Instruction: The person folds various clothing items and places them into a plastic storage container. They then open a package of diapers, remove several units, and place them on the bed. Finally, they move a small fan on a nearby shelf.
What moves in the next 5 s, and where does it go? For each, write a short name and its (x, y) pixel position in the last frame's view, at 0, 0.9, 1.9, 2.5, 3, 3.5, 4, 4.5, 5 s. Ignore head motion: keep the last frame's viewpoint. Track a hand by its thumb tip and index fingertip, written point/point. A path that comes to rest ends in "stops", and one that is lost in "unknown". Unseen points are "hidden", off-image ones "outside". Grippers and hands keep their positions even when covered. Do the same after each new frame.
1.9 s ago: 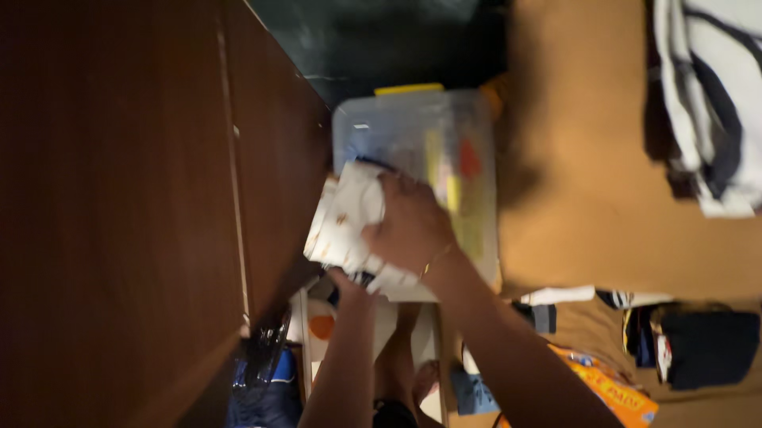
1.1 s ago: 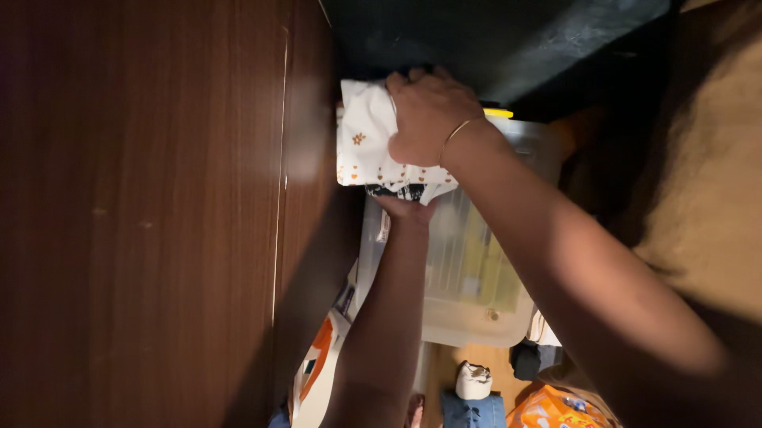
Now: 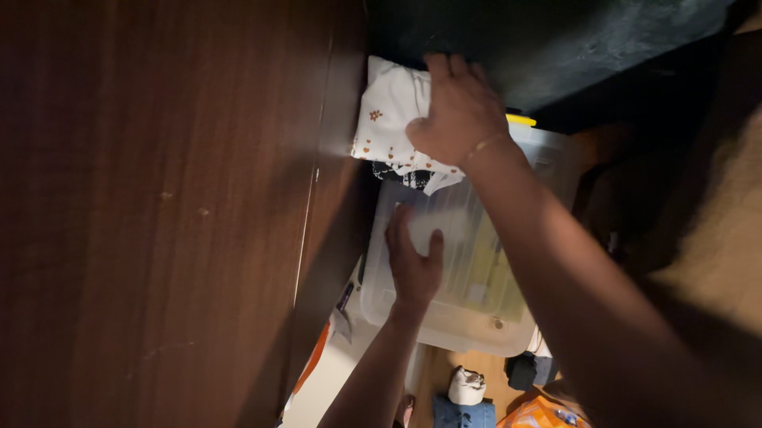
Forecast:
folded clothes stack with white floral top: (402, 122) (400, 112) (433, 142) stops
small folded cream garment: (467, 386) (467, 386) (467, 386) (467, 386) (467, 386) (472, 386) (457, 377) (435, 346) (418, 106)
folded denim garment with bow: (464, 415) (464, 415) (464, 415) (464, 415) (464, 415) (458, 408) outside (457, 421) (448, 375)
left hand: (438, 231)/(407, 205) (397, 151)/(392, 138) (492, 281)/(478, 256) (550, 401)/(539, 362) outside/(466, 419) (467, 395)/(477, 367) (459, 382)/(461, 357) (425, 354)/(433, 327) (408, 114)/(384, 62)
right hand: (424, 120)/(433, 59) (402, 152)/(414, 107) (527, 279)/(545, 264) (521, 367)/(542, 348) outside (443, 419)/(447, 410) outside outside/(474, 410) (467, 394)/(473, 359)

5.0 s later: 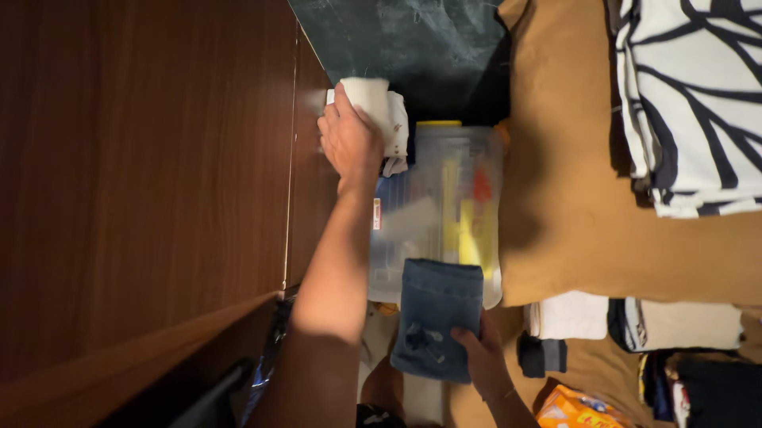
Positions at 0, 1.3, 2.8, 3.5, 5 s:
small folded cream garment: (367, 107) hidden (393, 130) stops
folded denim garment with bow: (438, 319) (362, 109) (344, 124) stops
left hand: (360, 111)/(341, 84) (342, 193)/(335, 179) (383, 213)/(404, 205) (529, 398)/(536, 398) outside/(637, 414)
right hand: (456, 331)/(458, 304) (377, 104)/(390, 93) (378, 214)/(410, 168) outside outside

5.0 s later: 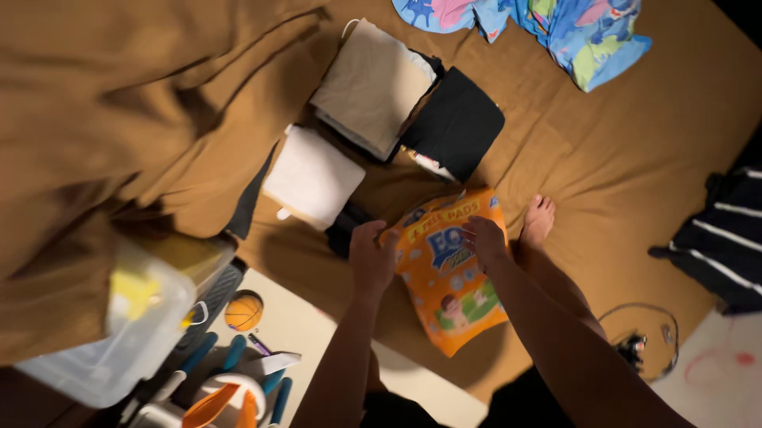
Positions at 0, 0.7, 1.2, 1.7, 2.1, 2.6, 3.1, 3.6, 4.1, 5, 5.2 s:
folded clothes stack with black scalloped top: (455, 125) (452, 121) (449, 118) (451, 126) (450, 149) (420, 252) (402, 266) (225, 348) (41, 258) outside outside
left hand: (393, 232)/(382, 224) (461, 160)/(447, 144) (455, 162)/(443, 144) (454, 169)/(445, 155) (375, 149)/(381, 150) (371, 203)/(402, 198) (347, 274)/(357, 251) (211, 369)/(208, 355) outside outside outside
right hand: (474, 221)/(469, 220) (475, 145)/(473, 146) (458, 139)/(457, 138) (456, 143)/(450, 143) (461, 161)/(460, 149) (447, 264)/(436, 230) (427, 267)/(417, 244) (237, 345)/(234, 319) (55, 260)/(75, 229) (23, 179)/(1, 129) (10, 201)/outside

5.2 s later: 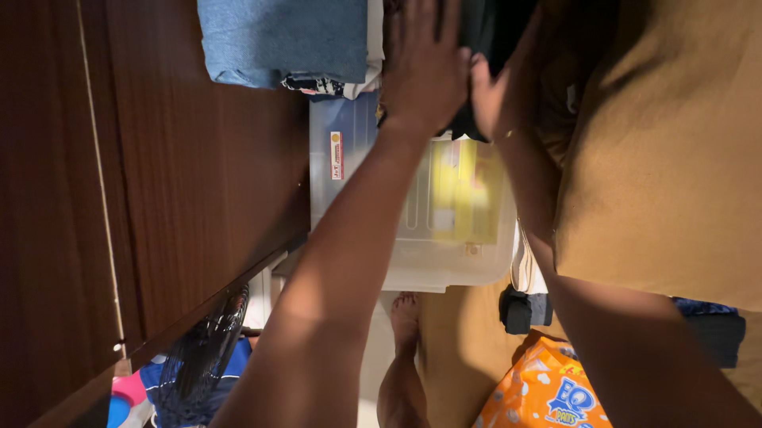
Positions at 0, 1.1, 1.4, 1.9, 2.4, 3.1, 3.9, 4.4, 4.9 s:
folded clothes stack with black scalloped top: (474, 59) hidden hidden hidden hidden hidden hidden hidden (466, 79)
folded black and navy clothes stack: (712, 333) (712, 333) (712, 333) (713, 358) (704, 352) (728, 345) (737, 357) (727, 423) (542, 405)
left hand: (465, 54)/outside (649, 405)/(641, 378) (705, 369)/(711, 346) (697, 353)/(713, 326) (677, 319)/(677, 299) (677, 307)/(676, 299) (719, 342)/(714, 309) (646, 323)/(663, 338) (512, 403)/(492, 340)
right hand: (480, 64)/(532, 15) (666, 401)/(668, 394) (657, 376)/(646, 371) (666, 364)/(656, 353) (697, 361)/(678, 347) (712, 357)/(729, 355) (698, 351)/(694, 343) outside/(722, 401) (552, 384)/(534, 348)

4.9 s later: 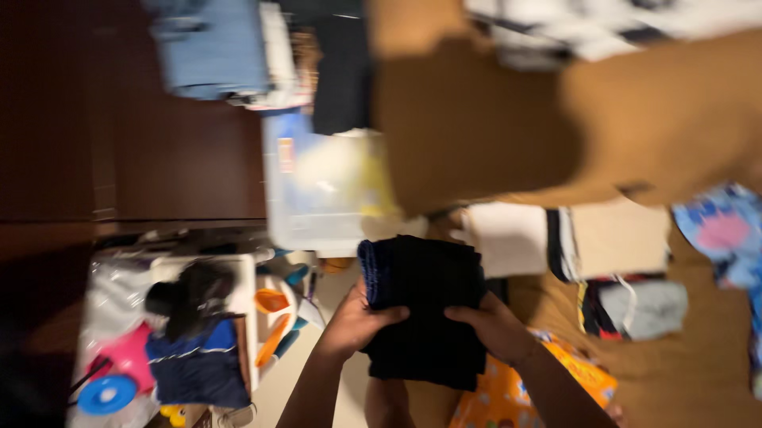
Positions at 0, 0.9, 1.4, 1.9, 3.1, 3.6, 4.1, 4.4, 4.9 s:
folded black and navy clothes stack: (423, 309) (378, 84) (368, 78) (342, 70) stops
folded clothes stack with gray drawstring shorts: (637, 308) (637, 308) (637, 308) (637, 308) (630, 303) (624, 304) (632, 321) (626, 342) (571, 383)
left hand: (403, 312)/(395, 272) (350, 67)/(303, 31) (371, 73)/(342, 33) (374, 113)/(346, 76) (628, 312)/(629, 272) (627, 313)/(604, 274) (636, 327)/(619, 286) (615, 331)/(607, 299) (561, 371)/(551, 358)
right hand: (451, 309)/(444, 287) (385, 67)/(417, 25) (342, 90)/(351, 47) (380, 192)/(390, 163) (615, 317)/(593, 321) (620, 314)/(598, 303) (622, 333)/(609, 320) (628, 358)/(617, 341) (585, 397)/(568, 379)

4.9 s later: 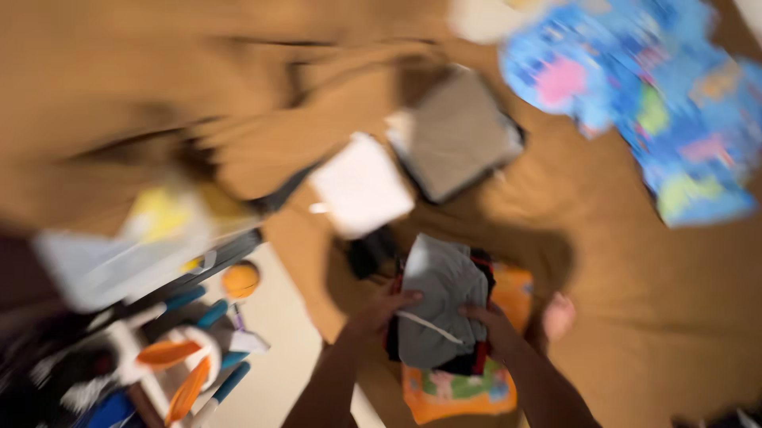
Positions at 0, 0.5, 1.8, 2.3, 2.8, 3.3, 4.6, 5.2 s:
folded clothes stack with gray drawstring shorts: (443, 303) (129, 330) (48, 97) outside outside outside stops
left hand: (418, 298)/(422, 287) (116, 348)/(89, 315) outside outside outside (80, 274)/(5, 251) unknown
right hand: (463, 309)/(457, 297) (182, 301)/(188, 262) (82, 51)/(118, 54) outside outside (205, 307)/(210, 259) (140, 326)/(134, 281) (339, 282)/(355, 257)

